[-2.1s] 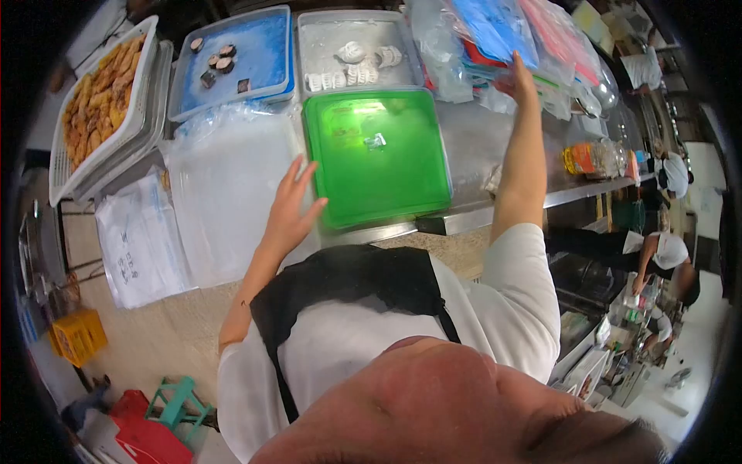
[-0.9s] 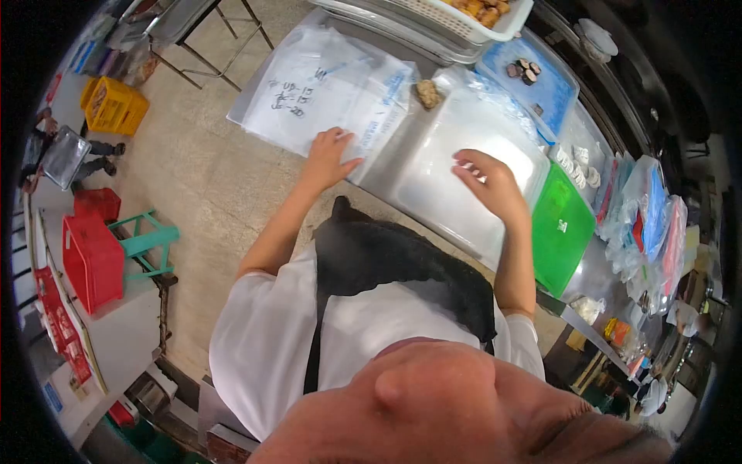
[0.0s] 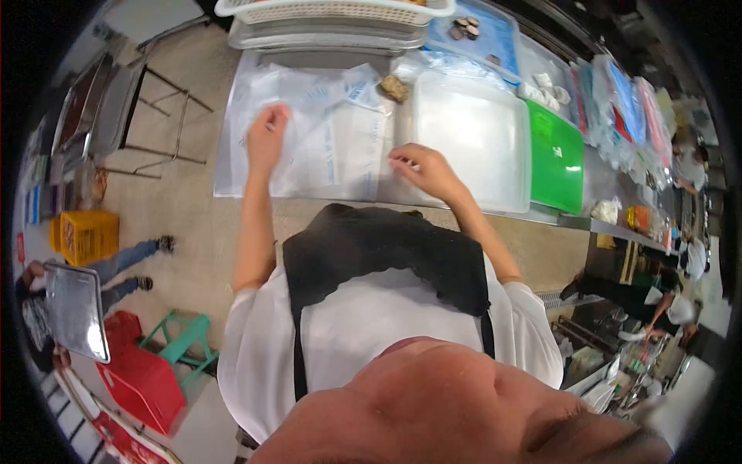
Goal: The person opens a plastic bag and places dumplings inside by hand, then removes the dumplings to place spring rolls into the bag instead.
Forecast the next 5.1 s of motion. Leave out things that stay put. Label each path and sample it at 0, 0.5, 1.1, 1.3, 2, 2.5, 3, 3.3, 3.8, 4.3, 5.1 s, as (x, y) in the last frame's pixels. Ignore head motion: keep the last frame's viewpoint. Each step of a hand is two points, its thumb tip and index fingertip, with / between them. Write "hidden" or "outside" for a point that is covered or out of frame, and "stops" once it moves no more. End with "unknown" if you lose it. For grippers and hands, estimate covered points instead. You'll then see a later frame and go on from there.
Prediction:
bunch of translucent plastic bags with handwriting: (304, 122) (265, 82) (274, 118) (273, 120) (277, 75) (254, 43) (261, 43) (258, 49) (299, 127) (307, 131) (332, 121)
left hand: (284, 114)/(283, 109) (206, 88)/(202, 78) (206, 101)/(206, 94) (206, 98)/(206, 91) (249, 43)/(250, 24) outside outside outside (325, 191)/(343, 163) (270, 174)/(267, 153) (291, 152)/(290, 131)
right hand: (395, 164)/(394, 157) (345, 175)/(336, 165) (338, 172)/(336, 169) (333, 167)/(332, 164) (333, 55)/(328, 38) (433, 64)/(424, 44) (400, 134)/(391, 125) (371, 126)/(365, 119) (353, 130)/(352, 118) (359, 127)/(358, 113) (366, 131)/(368, 119)

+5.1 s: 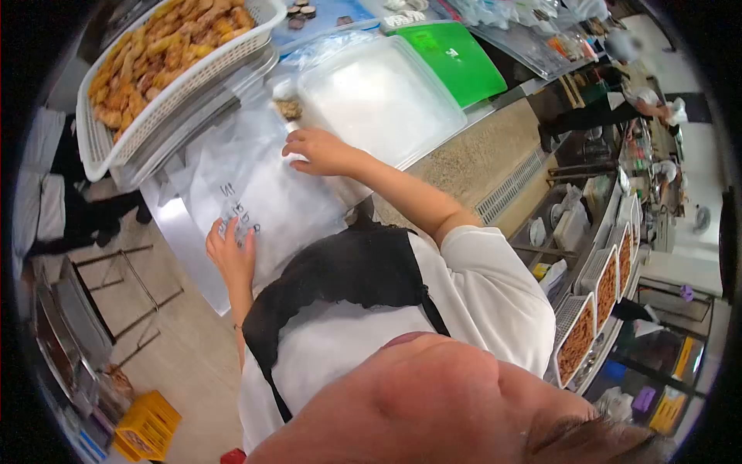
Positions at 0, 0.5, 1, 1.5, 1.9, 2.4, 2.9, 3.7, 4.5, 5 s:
bunch of translucent plastic bags with handwriting: (257, 191) (257, 191) (257, 191) (257, 191) (257, 191) (257, 191) (256, 191) (238, 194) (241, 198) (244, 198)
left hand: (249, 233)/(234, 219) (245, 210)/(230, 197) (284, 157)/(272, 148) (343, 123)/(335, 112) (398, 96)/(393, 81) (325, 158)/(310, 149) (221, 230)/(209, 230) (181, 192)/(154, 196) (239, 246)/(209, 247) (222, 254)/(195, 254)
right hand: (293, 167)/(286, 156) (483, 63)/(489, 57) (549, 68)/(547, 70) (575, 52)/(574, 51) (554, 82)/(567, 88) (499, 45)/(502, 33) (360, 140)/(345, 133) (314, 211)/(292, 207) (322, 211)/(306, 206) (336, 160)/(323, 151)

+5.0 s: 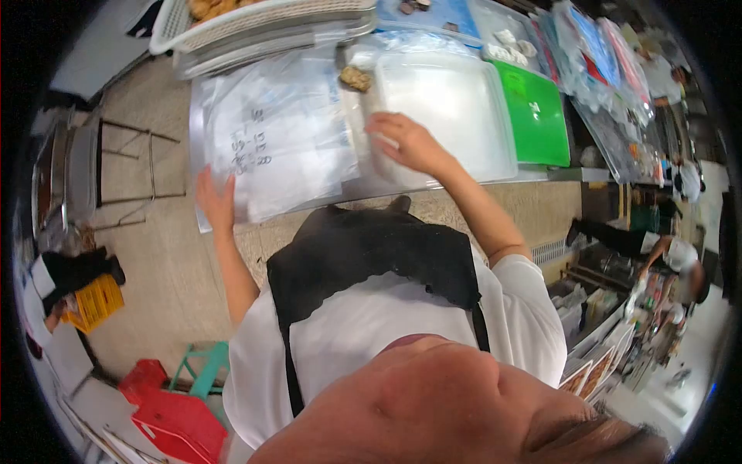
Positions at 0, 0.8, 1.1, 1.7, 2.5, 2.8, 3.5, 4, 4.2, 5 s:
clear rectangular plastic container: (443, 118) (443, 118) (443, 118) (444, 118) (448, 123) (455, 120) (387, 167) (275, 139) (271, 149) (437, 124)
left hand: (232, 177)/(209, 165) (403, 135)/(383, 109) (401, 146)/(386, 119) (402, 192)/(388, 140) (412, 190)/(392, 142) (417, 188)/(394, 138) (272, 159)/(305, 129) (242, 205)/(221, 190) (237, 222)/(212, 199) (414, 158)/(383, 124)
right hand: (377, 144)/(369, 130) (528, 97)/(526, 92) (513, 85)/(511, 79) (415, 198)/(416, 188) (411, 189)/(421, 185) (416, 179)/(424, 177) (475, 261)/(502, 238) (457, 98)/(459, 83) (509, 60)/(512, 52) (499, 53)/(509, 52)

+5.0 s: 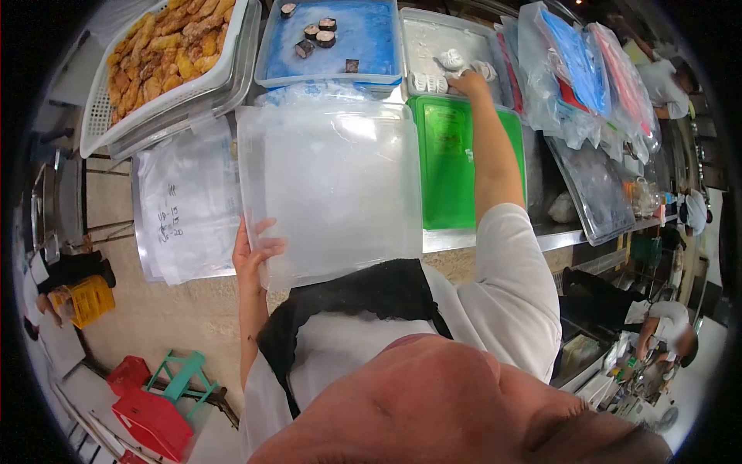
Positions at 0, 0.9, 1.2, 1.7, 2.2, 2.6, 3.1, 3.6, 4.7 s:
clear rectangular plastic container: (330, 191) (343, 200) stops
bunch of white dumplings: (457, 82) (365, 147) (392, 134) (388, 142) stops
bunch of white dumplings: (429, 84) (429, 84) (429, 84) (429, 84) (428, 78) (432, 82) (359, 95) (337, 141) (354, 143)
bunch of white dumplings: (450, 59) (450, 59) (450, 59) (450, 59) (450, 59) (450, 59) (450, 59) (450, 59) (341, 120)
right hand: (445, 81)/(462, 78) (362, 159)/(369, 131) (376, 150)/(380, 129) (412, 77)/(419, 65) (414, 77)/(416, 70) (423, 84)/(434, 70) (353, 111)/(362, 81) (337, 169)/(326, 146) (336, 132)/(326, 112)

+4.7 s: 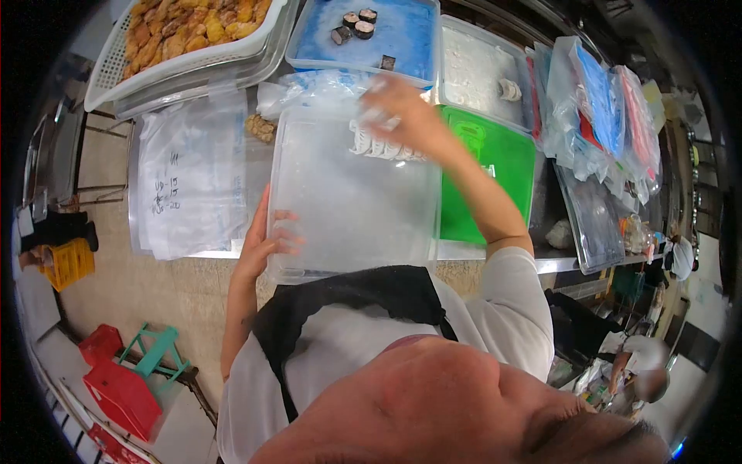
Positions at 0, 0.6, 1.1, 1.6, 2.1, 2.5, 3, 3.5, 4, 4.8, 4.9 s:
clear rectangular plastic container: (355, 195) (356, 196) (354, 191) (352, 198) (343, 208) (337, 209) (353, 205) (353, 203) (348, 210) stops
bunch of white dumplings: (373, 116) (342, 135) stops
bunch of white dumplings: (508, 89) (490, 87) (477, 86) (359, 93) (300, 142) (307, 131) stops
left hand: (279, 243)/(268, 186) (284, 238)/(267, 187) (282, 241)/(268, 187) (284, 238)/(269, 186) stops
right hand: (368, 128)/(363, 105) (489, 83)/(503, 67) (474, 90)/(482, 75) (352, 102)/(359, 83) (303, 151)/(307, 127) (349, 148)/(360, 115) (421, 162)/(431, 137) (420, 160)/(426, 138) (388, 174)/(397, 140) (336, 178)/(335, 140) (332, 178)/(331, 139)

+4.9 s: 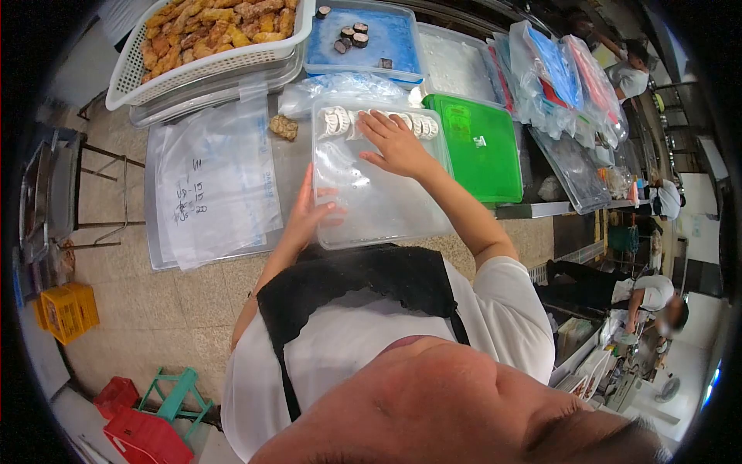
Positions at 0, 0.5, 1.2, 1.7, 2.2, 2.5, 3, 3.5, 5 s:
clear rectangular plastic container: (381, 176) (382, 174) (339, 186) (208, 195) (211, 192) (192, 169) (185, 143) (182, 139) (197, 197)
left hand: (332, 205)/(310, 165) (330, 207)/(310, 166) (252, 247)/(241, 187) (113, 249)/(134, 225) (135, 228)/(147, 204) (118, 216)/(137, 196) (181, 206)/(179, 202) (198, 242)/(194, 234) (161, 219)/(146, 201)
right hand: (364, 155)/(359, 122) (351, 152)/(347, 123) (438, 112)/(418, 101) (258, 118)/(252, 137) (254, 142)/(247, 135) (232, 131)/(232, 122) (210, 113)/(232, 92) (208, 108)/(232, 86) (254, 246)/(262, 220)

